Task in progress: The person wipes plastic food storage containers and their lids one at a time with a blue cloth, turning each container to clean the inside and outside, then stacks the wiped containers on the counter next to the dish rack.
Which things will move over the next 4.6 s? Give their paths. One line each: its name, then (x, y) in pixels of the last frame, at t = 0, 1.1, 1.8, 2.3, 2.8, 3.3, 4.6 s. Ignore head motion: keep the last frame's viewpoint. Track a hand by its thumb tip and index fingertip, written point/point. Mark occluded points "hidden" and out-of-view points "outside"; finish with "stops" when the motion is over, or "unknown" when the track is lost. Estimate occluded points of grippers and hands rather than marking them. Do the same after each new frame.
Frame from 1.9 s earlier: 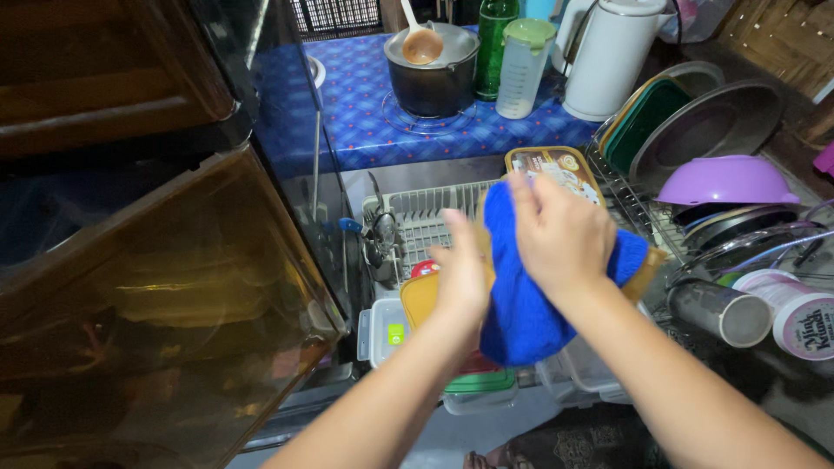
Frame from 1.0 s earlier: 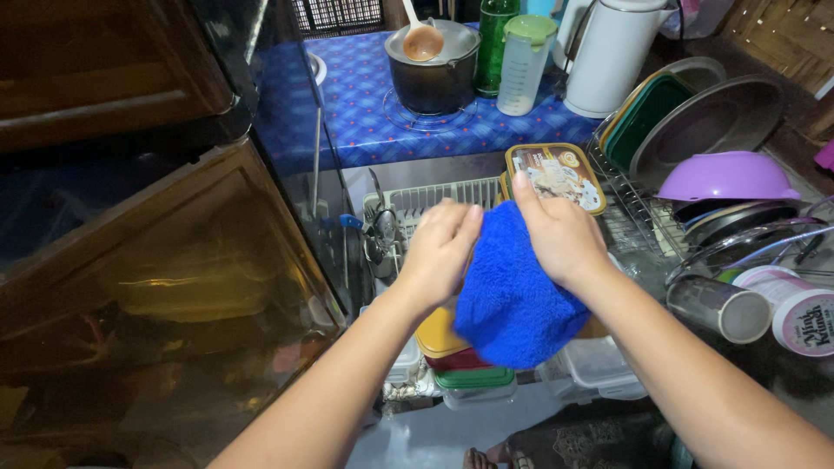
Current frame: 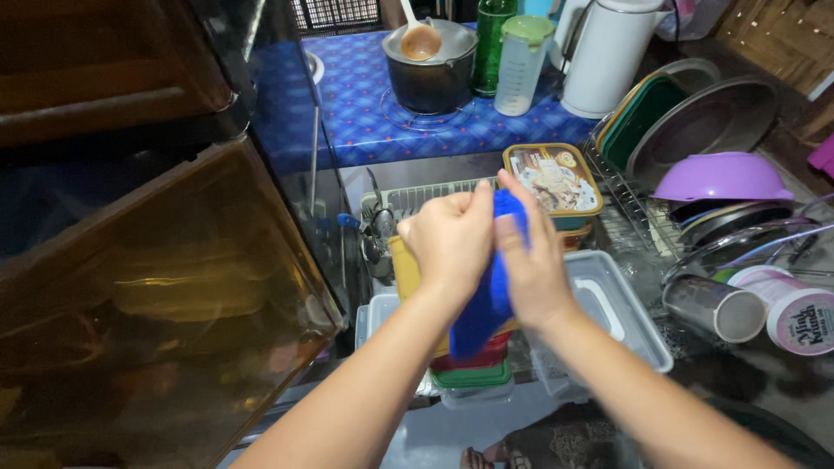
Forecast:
blue cloth: (489, 280) (536, 241) (526, 269) (528, 247) (518, 263) (510, 245) (505, 206)
yellow plastic container: (437, 267) (447, 225) (464, 251) (476, 240) (452, 247) (458, 246) (449, 249)
left hand: (484, 179)/(485, 221) (514, 122)/(510, 187) (453, 182)/(456, 227) (436, 178)/(448, 203) (492, 164)/(486, 217) (460, 152)/(459, 215) (387, 242)/(427, 231)
right hand: (505, 220)/(504, 181) (547, 113)/(542, 135) (523, 199)/(513, 175) (508, 197)/(506, 169) (510, 144)/(513, 176) (503, 180)/(486, 147) (458, 232)/(450, 184)

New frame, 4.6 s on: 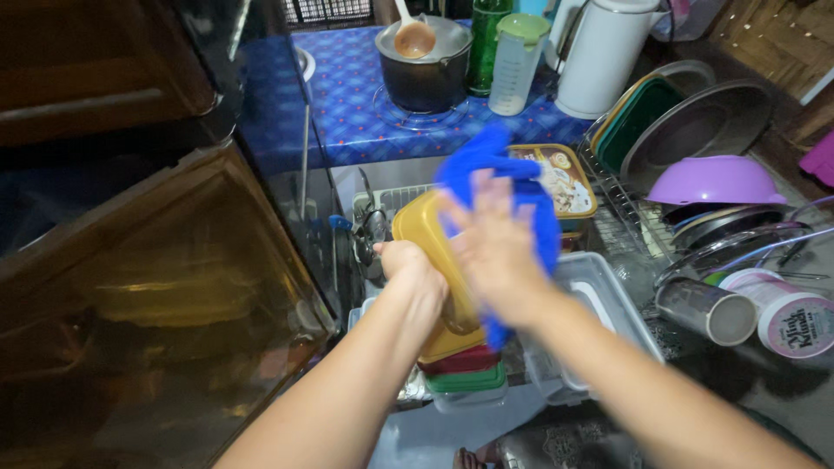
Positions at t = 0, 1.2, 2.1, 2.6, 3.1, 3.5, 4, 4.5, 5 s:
blue cloth: (502, 215) (485, 262) (522, 213) (531, 233) (513, 237) (514, 263) (530, 235) (512, 261) (567, 260)
yellow plastic container: (443, 254) (461, 271) (473, 252) (475, 249) (473, 211) (490, 195) (484, 240) (453, 272) (494, 271)
left hand: (379, 247)/(421, 236) (407, 222)/(449, 218) (407, 197)/(445, 207) (406, 193)/(447, 204) (382, 204)/(442, 177) (390, 175)/(435, 192) (453, 149)/(463, 205) (477, 184)/(477, 224) (417, 212)/(436, 239)
right hand: (453, 241)/(445, 191) (522, 186)/(537, 173) (515, 202)/(520, 173) (514, 235)/(530, 196) (499, 224)/(518, 195) (531, 242)/(489, 229) (545, 212)/(520, 193) (505, 213)/(505, 183) (562, 183)/(551, 204)

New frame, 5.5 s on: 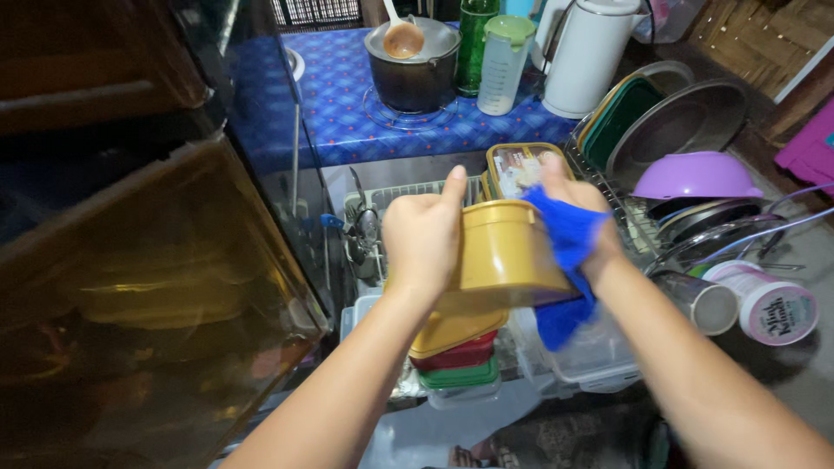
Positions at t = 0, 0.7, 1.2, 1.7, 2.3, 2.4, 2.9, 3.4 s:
blue cloth: (567, 254) (580, 257) (518, 289) (509, 278) (518, 235) (514, 246) (531, 259) (555, 221)
yellow plastic container: (495, 254) (506, 256) (488, 244) (484, 219) (482, 239) (481, 245) (469, 206) (485, 247)
left hand: (471, 179)/(458, 232) (443, 176)/(437, 220) (448, 218)/(446, 213) (437, 214)/(424, 181) (441, 221)/(440, 186) (445, 221)/(444, 187) (423, 184)/(429, 158) (402, 199)/(428, 214)
right hand: (546, 152)/(533, 208) (606, 189)/(576, 222) (488, 246)/(476, 283) (487, 283)/(458, 273) (460, 225)/(479, 194) (465, 238)/(493, 219) (529, 255)/(541, 265) (521, 181)/(529, 219)

